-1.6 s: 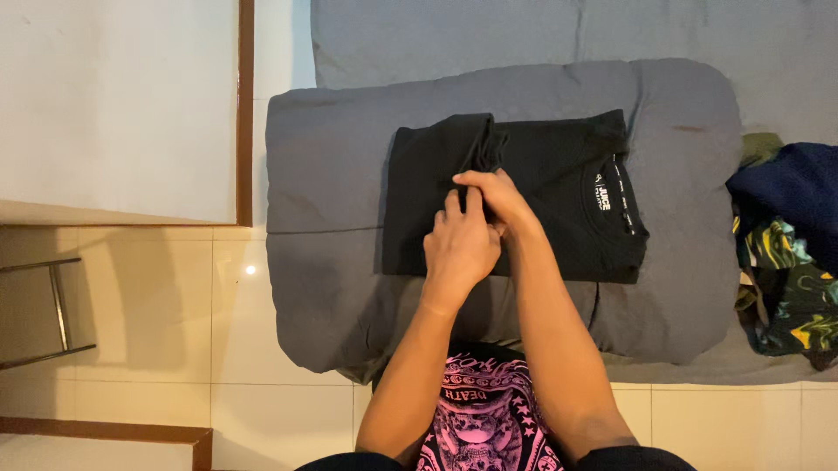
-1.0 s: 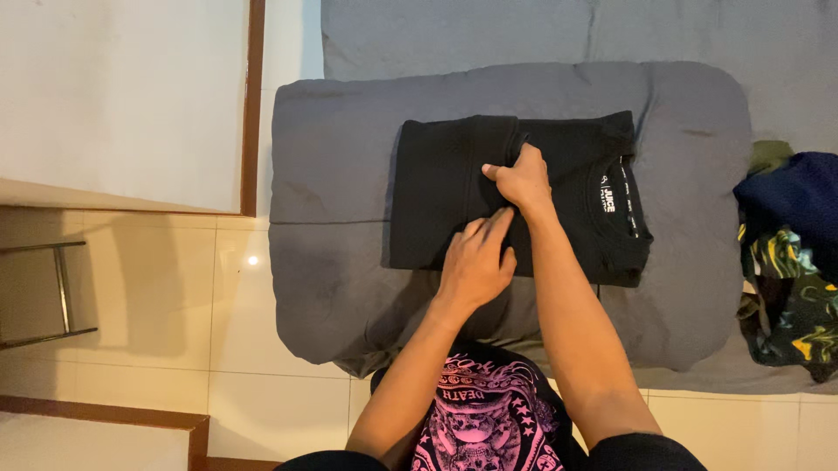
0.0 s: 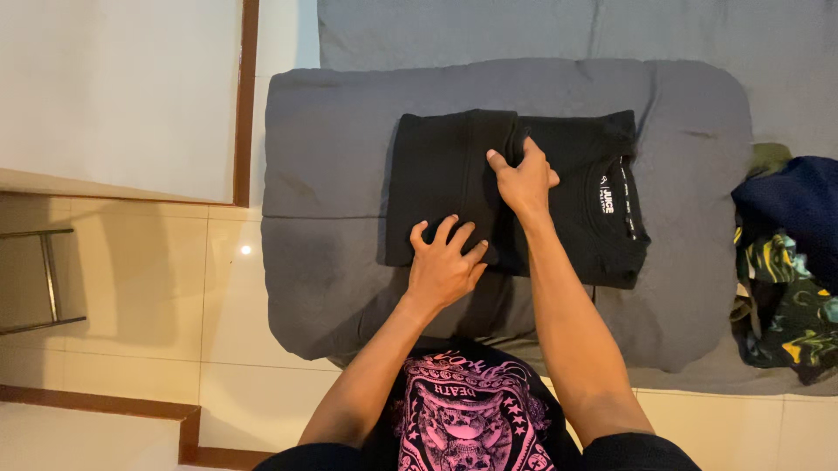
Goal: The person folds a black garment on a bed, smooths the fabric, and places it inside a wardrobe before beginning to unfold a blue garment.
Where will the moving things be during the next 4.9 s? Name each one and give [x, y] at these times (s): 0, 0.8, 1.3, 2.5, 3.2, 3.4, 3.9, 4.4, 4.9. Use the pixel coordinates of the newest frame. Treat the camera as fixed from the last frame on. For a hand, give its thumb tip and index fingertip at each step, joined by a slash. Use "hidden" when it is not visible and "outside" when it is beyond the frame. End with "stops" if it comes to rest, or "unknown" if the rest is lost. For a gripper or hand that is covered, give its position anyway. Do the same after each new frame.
left hand: [483, 267]/[483, 244] [476, 255]/[476, 232] [452, 230]/[438, 191] [419, 148]/[401, 118] [418, 215]/[384, 198] [425, 228]/[392, 213] [417, 238]/[395, 224] [447, 253]/[428, 218] [430, 226]/[404, 192]
right hand: [490, 153]/[509, 145] [481, 163]/[504, 120] [456, 189]/[461, 157] [440, 188]/[449, 156] [479, 155]/[512, 122] [486, 151]/[509, 124] [484, 146]/[495, 123] [407, 168]/[410, 131] [435, 169]/[447, 137]

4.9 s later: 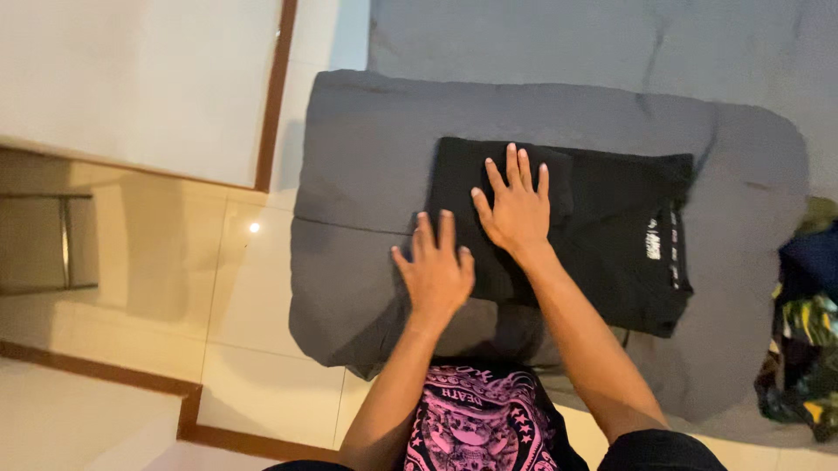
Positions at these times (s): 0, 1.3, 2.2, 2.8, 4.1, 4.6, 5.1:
black sweatshirt: [557, 232] [561, 231] [571, 229] [567, 224] stops
left hand: [464, 250]/[441, 212] [452, 185]/[444, 157] [452, 145]/[465, 130] [475, 159]/[468, 137] [481, 157]/[471, 143] [473, 144]/[465, 124] [468, 154]/[466, 125]
right hand: [475, 191]/[490, 158] [455, 274]/[469, 237] [440, 288]/[430, 275] [463, 289]/[452, 263] [480, 292]/[476, 259] [463, 282]/[450, 263] [461, 293]/[447, 260]

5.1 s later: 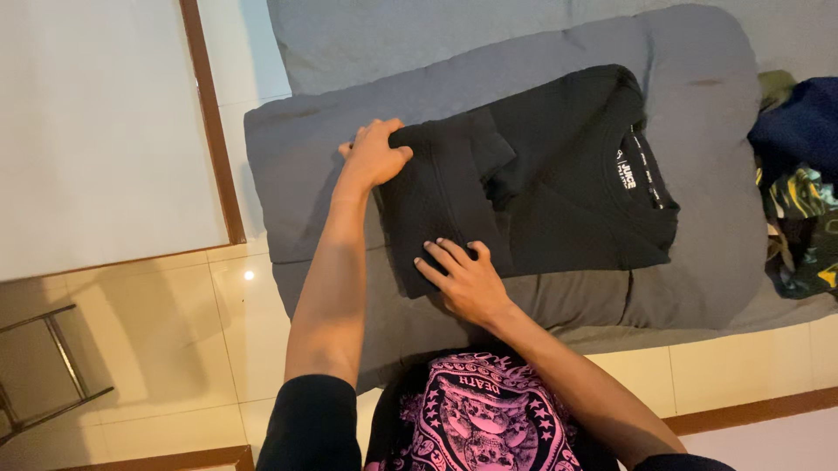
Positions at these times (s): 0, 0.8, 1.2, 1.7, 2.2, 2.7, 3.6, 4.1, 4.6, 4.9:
black sweatshirt: [524, 187] [500, 198] [491, 199] [499, 199] [514, 199] [574, 184] [609, 178] [614, 177] [634, 175] [625, 176]
left hand: [409, 152]/[400, 124] [462, 174]/[464, 141] [474, 197]/[466, 169] [381, 220]/[347, 213] [423, 242]/[403, 218] [605, 222]/[568, 184] [680, 264]/[684, 227] [680, 271]/[691, 235] [625, 223]/[621, 190] [621, 212]/[603, 175]
right hand: [444, 288]/[420, 261] [492, 217]/[475, 189] [489, 236]/[482, 201] [437, 226]/[450, 178] [455, 205]/[467, 171] [548, 180]/[538, 166] [634, 149]/[653, 120] [652, 147]/[651, 117] [606, 194]/[604, 155] [598, 194]/[596, 159]

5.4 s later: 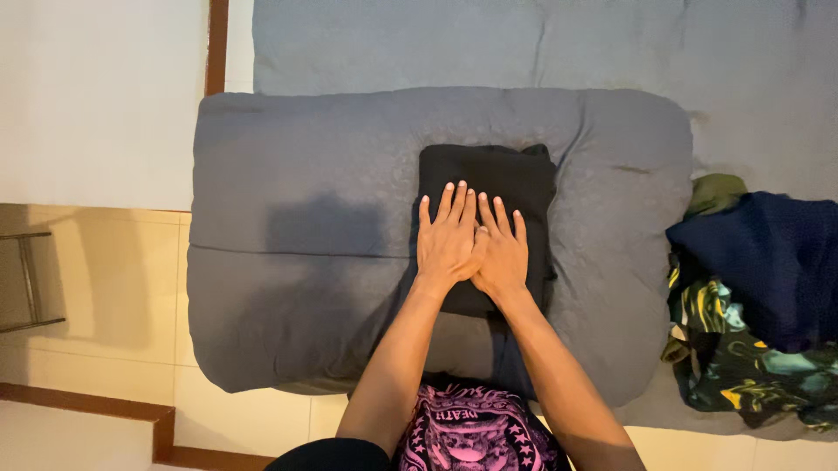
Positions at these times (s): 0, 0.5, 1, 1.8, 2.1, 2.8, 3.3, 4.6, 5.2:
black sweatshirt: [484, 229] [484, 226] [482, 234] [485, 228] [482, 216] [480, 245] [472, 251] [442, 218] [453, 218]
left hand: [481, 231]/[468, 191] [468, 204]/[462, 170] [467, 197]/[458, 166] [466, 208]/[448, 169] [472, 221]/[453, 184] [463, 293]/[449, 257] [462, 298]/[445, 259] [487, 197]/[525, 166] [488, 185]/[526, 167]
right hand: [464, 244]/[470, 212] [473, 205]/[483, 171] [471, 197]/[480, 161] [487, 183]/[496, 151] [479, 214]/[490, 180] [477, 282]/[491, 248] [473, 284]/[488, 250] [471, 277]/[527, 279] [475, 287]/[510, 276]

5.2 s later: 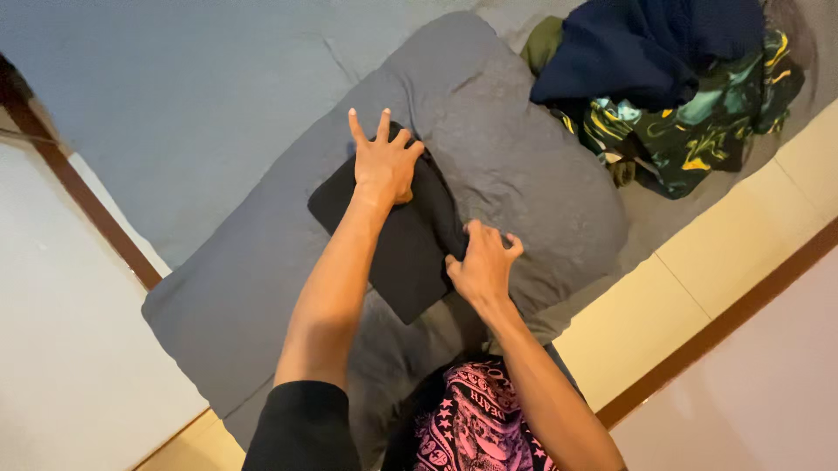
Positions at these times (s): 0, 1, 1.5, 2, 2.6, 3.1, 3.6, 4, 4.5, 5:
black sweatshirt: [393, 222] [382, 228] [388, 228] [383, 218] [379, 257] [371, 270] [400, 293] [485, 307] [592, 289] [712, 322]
left hand: [399, 180]/[416, 146] [410, 164]/[440, 148] [401, 172]/[414, 164] [351, 183]/[363, 166] [341, 315]/[334, 297] [349, 327]/[331, 310] [377, 328]/[350, 311] [442, 329]/[424, 304] [545, 305]/[548, 276] [661, 320]/[674, 294]
right hand: [449, 260]/[467, 231] [448, 276]/[438, 248] [441, 262]/[461, 237] [443, 243]/[454, 212] [447, 276]/[433, 253] [444, 285]/[430, 261] [465, 292]/[464, 270] [538, 316]/[547, 291] [640, 319]/[657, 299] [743, 360]/[771, 344]

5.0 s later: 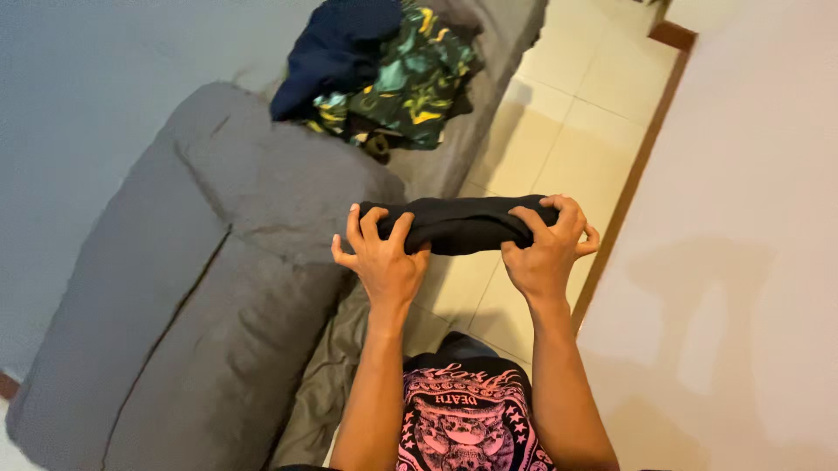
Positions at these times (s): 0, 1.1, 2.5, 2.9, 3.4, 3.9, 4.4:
black sweatshirt: [461, 225] [599, 184] [587, 174] [587, 176] stops
left hand: [425, 244]/[411, 217] [553, 187]/[559, 155] [542, 183]/[543, 152] [543, 186]/[544, 155] [546, 190]/[547, 159] [543, 195]/[544, 160] [541, 200]/[537, 164]
right hand: [507, 244]/[513, 219] [638, 223]/[653, 197] [629, 205]/[641, 181] stops

